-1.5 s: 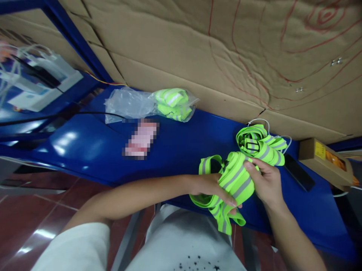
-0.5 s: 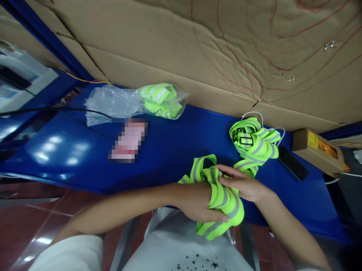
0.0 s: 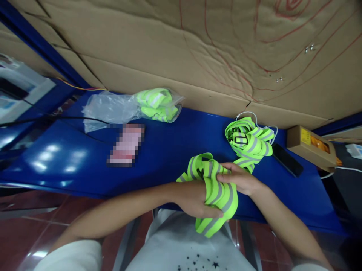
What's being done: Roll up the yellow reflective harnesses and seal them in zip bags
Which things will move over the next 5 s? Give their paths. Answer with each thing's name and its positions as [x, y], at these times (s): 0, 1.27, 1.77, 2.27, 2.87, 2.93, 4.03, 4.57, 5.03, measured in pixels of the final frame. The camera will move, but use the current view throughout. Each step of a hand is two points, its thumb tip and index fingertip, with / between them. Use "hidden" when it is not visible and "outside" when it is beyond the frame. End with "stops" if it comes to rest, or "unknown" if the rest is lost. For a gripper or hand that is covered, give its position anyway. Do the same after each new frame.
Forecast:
yellow reflective harness: [215, 193] [223, 182] [214, 186] [213, 186] [218, 188] [218, 188] [216, 186] [223, 184] [239, 201]
left hand: [226, 218]/[231, 229] [228, 197]/[232, 181] [224, 170]/[223, 147] [223, 181]/[218, 144] [226, 182]/[226, 164] [226, 183]/[226, 163] [228, 184]/[219, 152] [225, 208]/[227, 211] unknown
right hand: [216, 178]/[209, 170] [232, 160]/[229, 148] [220, 164]/[217, 156] [219, 170]/[214, 154] [236, 157]/[229, 149] [232, 159]/[226, 151] [217, 169]/[225, 163] [226, 168]/[234, 163] [273, 157]/[272, 154]

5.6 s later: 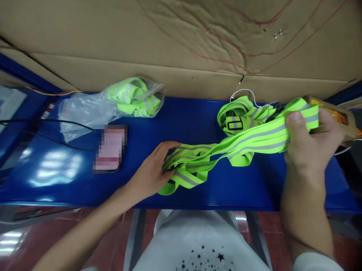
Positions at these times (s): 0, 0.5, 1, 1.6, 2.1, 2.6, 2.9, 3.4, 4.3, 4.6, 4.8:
yellow reflective harness: [235, 148] [228, 155] [234, 158] [242, 156] [256, 146] [287, 136] [218, 164] [210, 178] [218, 168] [221, 171] [221, 169]
left hand: [173, 166]/[181, 146] [177, 171]/[182, 163] unknown
right hand: [290, 115]/[294, 118] [275, 120]/[279, 119] [300, 117]/[298, 121] [346, 111]/[317, 115] outside/[343, 109] unknown

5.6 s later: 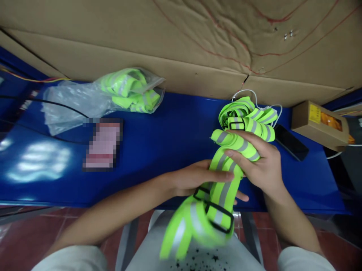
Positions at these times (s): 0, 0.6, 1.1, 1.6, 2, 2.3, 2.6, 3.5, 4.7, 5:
yellow reflective harness: [219, 187] [213, 169] [202, 169] [225, 150] [217, 172] [216, 169] [191, 142] [188, 136] [191, 140] [195, 145]
left hand: [238, 181]/[246, 182] [231, 187]/[233, 184] [225, 174]/[225, 172] [225, 155]/[219, 139] [226, 171]/[227, 147] [215, 157]/[213, 147] [190, 130]/[184, 127] [177, 121]/[176, 120] [187, 132]/[184, 122] [191, 133]/[190, 127]
right hand: [225, 152]/[226, 134] [219, 140]/[214, 140] [209, 156]/[208, 140] [226, 144]/[225, 132] [215, 162]/[218, 147] [215, 154]/[220, 124] [206, 163]/[196, 152] [207, 158]/[208, 144] [213, 153]/[207, 144] [216, 154]/[214, 133]

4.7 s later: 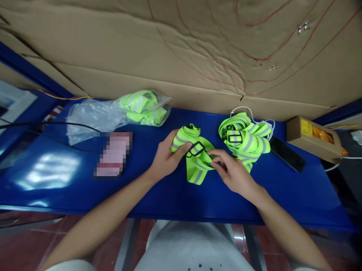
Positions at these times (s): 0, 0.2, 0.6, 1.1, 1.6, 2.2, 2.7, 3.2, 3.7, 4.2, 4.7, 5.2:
yellow reflective harness: [194, 151] [198, 155] [199, 158] [200, 167] [207, 178] [204, 169] [206, 165] [200, 165] [202, 166] [195, 162] [200, 166] [199, 170]
left hand: [191, 143]/[188, 134] [194, 144]/[193, 139] [195, 148]/[194, 143] [199, 156]/[200, 151] [201, 164]/[204, 166] [203, 159]/[208, 144] [210, 170]/[206, 146] [205, 159]/[200, 141] [215, 184]/[208, 147] [205, 160]/[198, 140] [203, 165]/[216, 154] [205, 166]/[218, 159]
right hand: [214, 163]/[208, 154] [217, 163]/[214, 144] [201, 173]/[212, 140] [201, 186]/[198, 179] [214, 199]/[215, 194] [209, 185]/[200, 171] [201, 177]/[198, 170] [198, 177]/[194, 160] [200, 186]/[193, 175] [195, 185]/[197, 167] [203, 173]/[207, 169] [206, 177]/[214, 175]

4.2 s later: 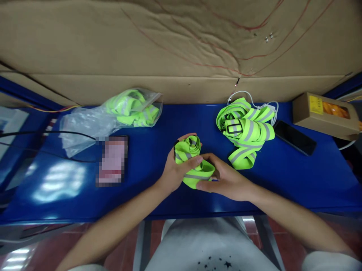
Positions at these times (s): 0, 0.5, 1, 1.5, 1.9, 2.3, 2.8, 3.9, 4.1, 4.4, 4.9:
yellow reflective harness: [192, 160] [197, 164] [197, 169] [200, 174] [202, 166] [204, 166] [204, 165] [208, 161] [215, 153] [213, 155] [212, 154]
left hand: [202, 157]/[194, 136] [198, 165]/[214, 148] [201, 165]/[217, 154] [201, 158]/[212, 165] [196, 158]/[207, 149] [208, 166]/[207, 152] [216, 173]/[213, 153] [214, 184]/[211, 145] [128, 140]/[125, 125] [80, 133]/[32, 119] unknown
right hand: [195, 184]/[196, 165] [202, 171]/[205, 166] [205, 175]/[212, 173] [208, 174]/[196, 160] [209, 165]/[201, 153] [207, 155]/[209, 139] [206, 154]/[199, 146] [211, 150]/[207, 150] [219, 140]/[214, 142] [216, 142]/[211, 145] [215, 140]/[210, 145]

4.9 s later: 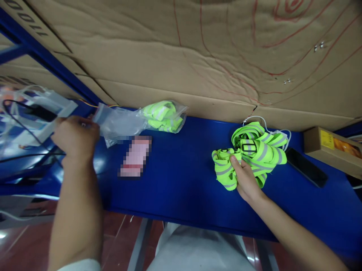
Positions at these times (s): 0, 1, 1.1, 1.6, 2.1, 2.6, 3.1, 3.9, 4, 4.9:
yellow reflective harness: [227, 167] [254, 163] [252, 163] [247, 166] [242, 167] [235, 175] [229, 181] [226, 186] [226, 188] [223, 184]
clear zip bag: hidden [200, 160] [199, 161] [200, 165] [199, 162] [203, 164] [196, 167] [194, 173] stops
right hand: [232, 155]/[224, 158] [257, 153]/[251, 150] [255, 155]/[249, 152] [246, 158]/[245, 156] [241, 162]/[245, 158] [229, 174]/[232, 162] [227, 169]/[227, 166] [224, 172]/[226, 172] [225, 172]/[225, 173] [231, 193]/[219, 181]

